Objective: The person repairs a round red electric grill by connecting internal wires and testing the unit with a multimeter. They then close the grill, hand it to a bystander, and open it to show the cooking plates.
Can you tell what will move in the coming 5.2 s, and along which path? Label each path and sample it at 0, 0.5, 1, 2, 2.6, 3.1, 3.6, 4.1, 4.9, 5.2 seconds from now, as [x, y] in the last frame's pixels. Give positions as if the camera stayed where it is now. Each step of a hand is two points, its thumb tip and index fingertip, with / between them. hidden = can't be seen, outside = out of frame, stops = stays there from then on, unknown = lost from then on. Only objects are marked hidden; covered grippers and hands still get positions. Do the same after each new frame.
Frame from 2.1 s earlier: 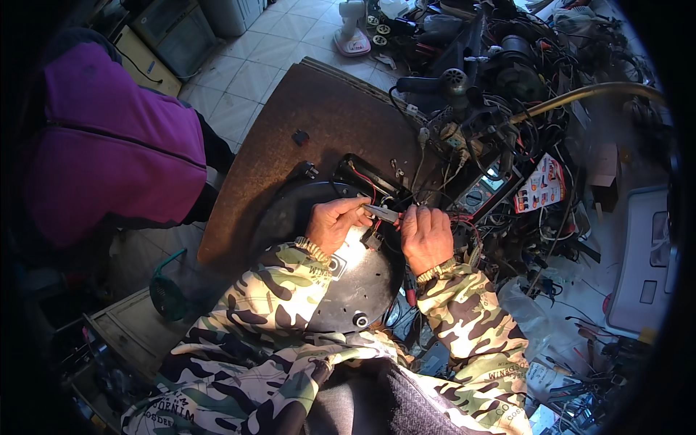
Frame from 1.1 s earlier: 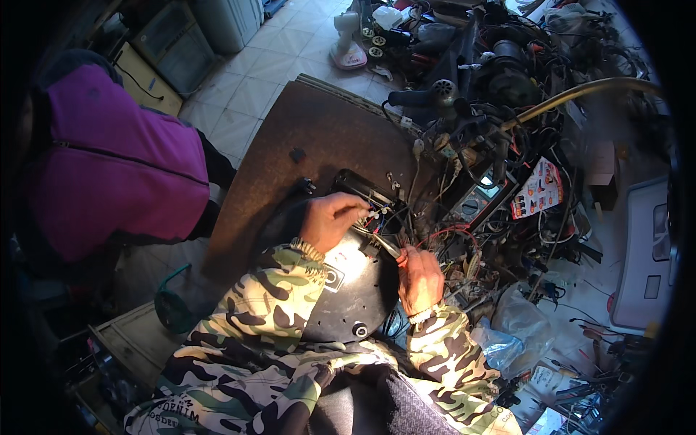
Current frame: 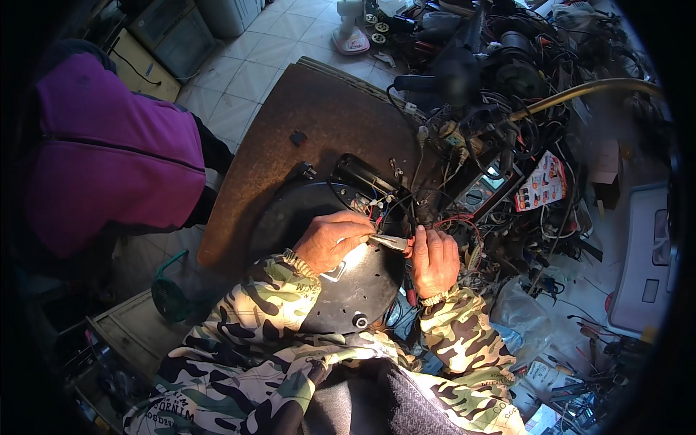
red-handled needle-nose pliers: [403, 245] [400, 249] [437, 260] [377, 279] [392, 272] [391, 268] [391, 268] [394, 271] hidden hidden
left hand: [364, 238]/[371, 228] [363, 243]/[366, 238] [344, 217]/[347, 211] [368, 233]/[372, 229] [374, 229]/[374, 225] [374, 233]/[373, 228] [374, 234]/[374, 229] [378, 232]/[377, 227] [363, 223]/[363, 217] [367, 226]/[368, 221]
right hand: [414, 241]/[421, 225] [409, 248]/[416, 234] [436, 270]/[438, 266] [371, 295]/[365, 295] [391, 281]/[398, 277] [391, 278]/[398, 273] [391, 276]/[398, 278] [391, 281]/[398, 281] [379, 223]/[379, 223] [375, 215]/[371, 218]

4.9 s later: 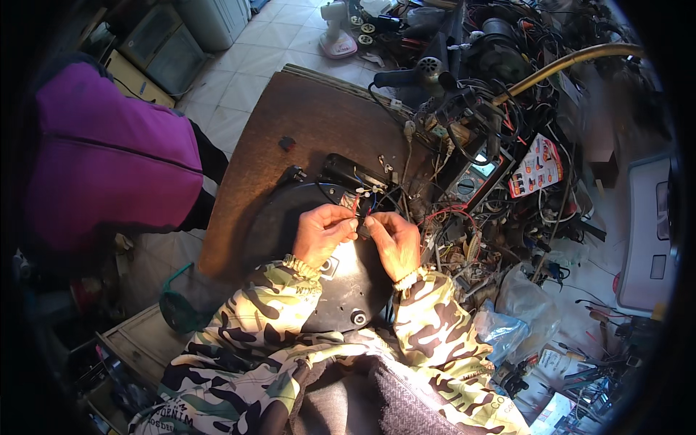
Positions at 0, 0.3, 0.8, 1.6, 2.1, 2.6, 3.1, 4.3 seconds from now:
left hand: [353, 222]/[354, 216] [357, 224]/[358, 219] [359, 234]/[353, 216] [321, 170]/[328, 171] [319, 141]/[311, 162] [321, 151]/[328, 159] stops
right hand: [369, 221]/[370, 221] [365, 213]/[361, 216] [369, 208]/[367, 213] [373, 193]/[380, 177] [358, 169]/[363, 162] [348, 185]/[350, 179] [336, 187]/[334, 178] [337, 177]/[336, 171]

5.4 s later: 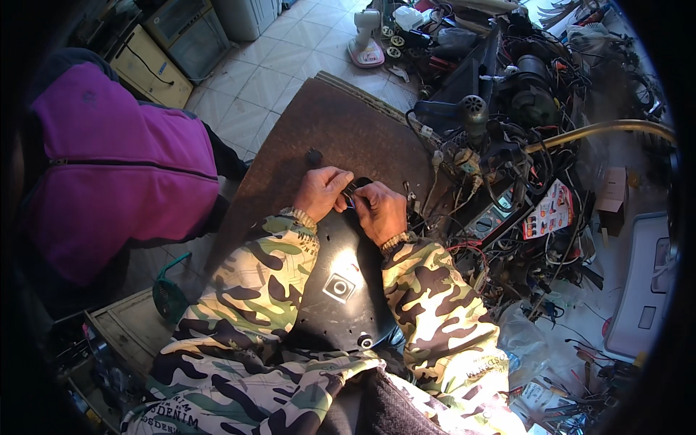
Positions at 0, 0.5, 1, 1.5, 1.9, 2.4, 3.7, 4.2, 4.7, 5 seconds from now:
left hand: [349, 174]/[351, 182] [351, 173]/[353, 177] [355, 182]/[357, 174] [355, 183]/[358, 176] [357, 187]/[358, 179] [355, 178]/[355, 175] stops
right hand: [358, 198]/[359, 193] [384, 202]/[385, 200] [371, 204]/[370, 198] [372, 205]/[369, 198] [367, 201]/[366, 199] [371, 202]/[383, 181] [359, 201]/[364, 187] stops

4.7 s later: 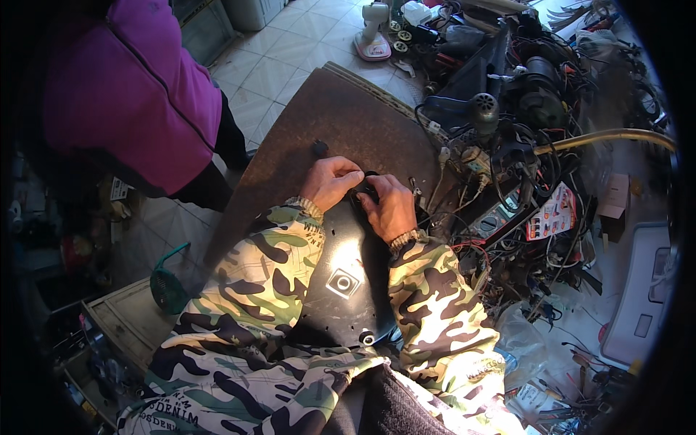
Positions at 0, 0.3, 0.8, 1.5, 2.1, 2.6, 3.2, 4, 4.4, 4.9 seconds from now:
thin test probe: hidden hidden hidden hidden hidden hidden hidden [479, 287] [418, 298] [419, 237]
left hand: [360, 174]/[357, 173] [359, 174]/[358, 175] [359, 174]/[354, 176] [357, 171]/[357, 177] [364, 181]/[361, 180] [361, 185]/[352, 177] [348, 177]/[333, 167] [309, 286]/[314, 276] [373, 287]/[381, 273] [384, 227]/[393, 197]
right hand: [364, 195]/[368, 178] [364, 198]/[370, 180] [361, 199]/[368, 182] [363, 199]/[371, 184] [364, 198]/[371, 184] [383, 190]/[388, 175] [400, 303]/[405, 298] [491, 290]/[483, 291] [434, 302]/[426, 299] [425, 243]/[423, 240]

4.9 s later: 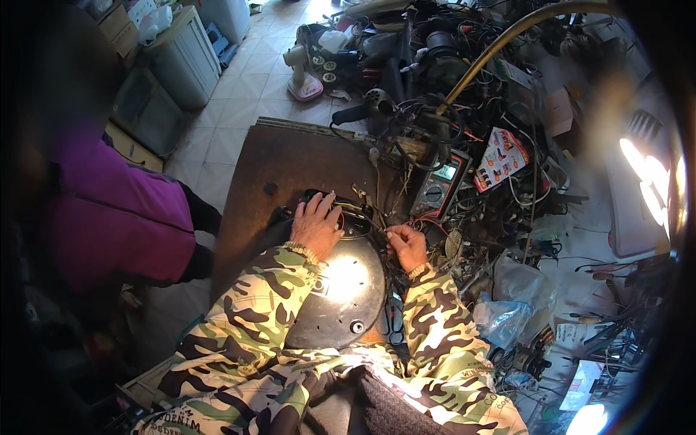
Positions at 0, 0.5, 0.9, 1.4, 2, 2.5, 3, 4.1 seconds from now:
left hand: [342, 231]/[339, 205] [338, 228]/[335, 205] [239, 303]/[232, 291] [269, 327]/[278, 313] [261, 323]/[267, 310] [260, 323]/[268, 308] [261, 323]/[267, 306] [245, 266]/[253, 258]
right hand: [388, 234]/[385, 233] [386, 236]/[384, 232] [383, 233]/[381, 229] [389, 230]/[387, 227] [383, 225]/[381, 223] [381, 227]/[379, 231] [379, 225]/[382, 234] [393, 316]/[396, 311]

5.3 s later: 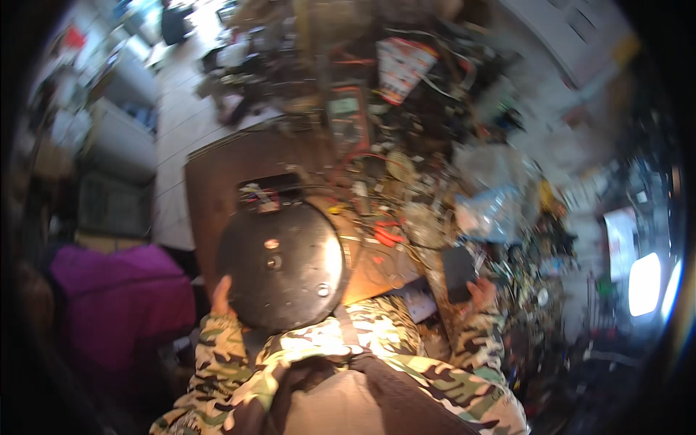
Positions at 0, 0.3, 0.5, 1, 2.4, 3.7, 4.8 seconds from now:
dark plastic cover plate: [458, 273] [453, 254] [372, 229] [253, 235] [272, 192] [272, 188] [279, 191]
left hand: [226, 276]/[242, 274] [234, 276]/[239, 267] [229, 265]/[220, 257] [263, 256]/[267, 246] [257, 185]/[253, 173] [283, 206]/[262, 170] [288, 216]/[278, 174]
right hand: [468, 285]/[473, 280] [471, 263]/[471, 265] [401, 237]/[401, 231] [283, 226]/[289, 210] [303, 178]/[305, 171] [304, 203]/[316, 169] [392, 252]/[399, 234]

